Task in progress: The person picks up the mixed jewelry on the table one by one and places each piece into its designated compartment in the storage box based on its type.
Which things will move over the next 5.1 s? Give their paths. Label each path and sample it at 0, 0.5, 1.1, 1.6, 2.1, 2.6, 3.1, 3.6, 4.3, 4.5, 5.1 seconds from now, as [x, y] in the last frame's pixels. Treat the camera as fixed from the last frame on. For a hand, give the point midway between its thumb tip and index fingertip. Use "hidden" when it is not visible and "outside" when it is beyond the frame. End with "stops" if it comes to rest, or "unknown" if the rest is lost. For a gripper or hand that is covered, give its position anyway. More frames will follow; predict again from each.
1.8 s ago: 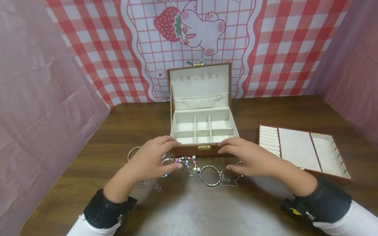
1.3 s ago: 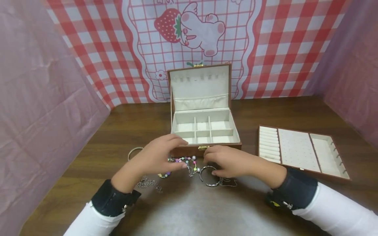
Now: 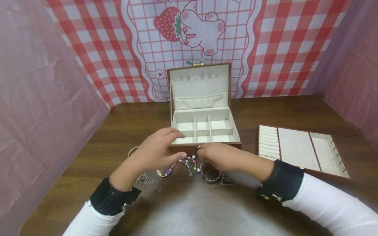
textured silver bangle: [211, 172] [214, 157] [216, 134] [209, 120] [205, 121] [203, 116] [195, 104] [185, 105] [187, 115] [186, 117] [186, 123]
left hand: [189, 146] [188, 140] [199, 134] [208, 128] [200, 123] [196, 115] [189, 101] [183, 100] [190, 108] [189, 110] [190, 115]
right hand: [210, 161] [214, 147] [219, 125] [220, 112] [219, 115] [216, 112] [219, 103] [232, 109] [233, 115] stops

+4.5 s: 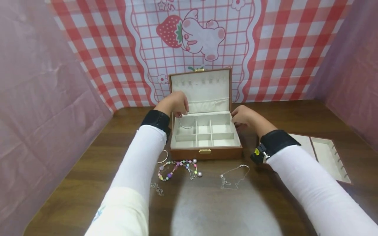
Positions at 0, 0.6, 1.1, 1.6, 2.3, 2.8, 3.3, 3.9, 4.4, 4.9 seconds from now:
textured silver bangle: [187, 121] [187, 127] [187, 129] stops
left hand: [190, 114] [191, 119] [192, 123] [190, 122] [191, 116] [199, 115] [196, 118] [187, 124] [174, 135] [158, 136]
right hand: [234, 119] [235, 118] [234, 118] [234, 119] [234, 119] [235, 118] [236, 120] [239, 126] [235, 134] [233, 136]

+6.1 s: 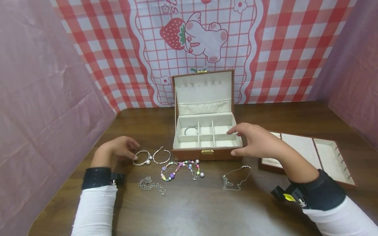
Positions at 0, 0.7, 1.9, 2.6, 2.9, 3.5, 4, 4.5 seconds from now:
silver bangle with ball charms: [141, 158] [140, 158] [161, 129] [189, 127] [201, 134] [205, 132] [210, 127] [218, 120]
left hand: [143, 153] [139, 154] [158, 123] [184, 122] [196, 128] [199, 127] [193, 124] [184, 120]
right hand: [233, 143] [232, 146] [231, 137] [218, 127] [213, 131] [215, 129] [221, 124] [229, 118]

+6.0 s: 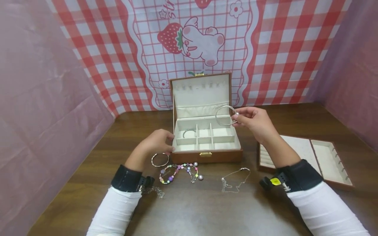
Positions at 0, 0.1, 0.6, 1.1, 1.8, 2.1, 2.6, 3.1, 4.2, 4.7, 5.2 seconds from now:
silver bangle with ball charms: [226, 115] [226, 116] [224, 115] [221, 114] [224, 123] [223, 128] [222, 131] [224, 132] stops
right hand: [237, 115] [237, 114] [233, 110] [227, 107] [227, 115] [227, 120] [226, 124] [225, 121] [223, 117] [222, 125] [225, 142]

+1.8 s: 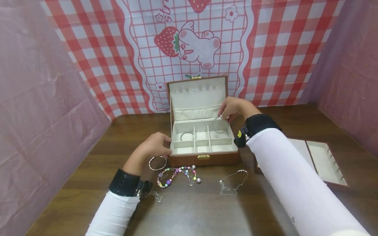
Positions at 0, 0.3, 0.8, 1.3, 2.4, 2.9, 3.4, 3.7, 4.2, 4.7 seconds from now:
silver bangle with ball charms: [220, 126] [220, 131] [219, 134] [220, 135] stops
left hand: [176, 147] [175, 148] [175, 149] [175, 149] [175, 149] [175, 149] [175, 149] [175, 146] [183, 146] [189, 149]
right hand: [224, 118] [223, 123] [223, 126] [222, 123] [220, 120] [218, 128] [221, 145] [225, 155] [226, 165] [225, 173]

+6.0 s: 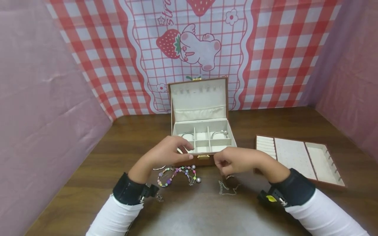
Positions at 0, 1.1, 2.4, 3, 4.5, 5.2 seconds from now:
thin silver chain necklace: [229, 184] [213, 148] [215, 162] [213, 155] [211, 144] [237, 124]
left hand: [197, 154] [219, 155] [218, 130] [221, 131] [217, 122] [213, 124]
right hand: [226, 170] [215, 127] [234, 154] [220, 130] [217, 126] [222, 93]

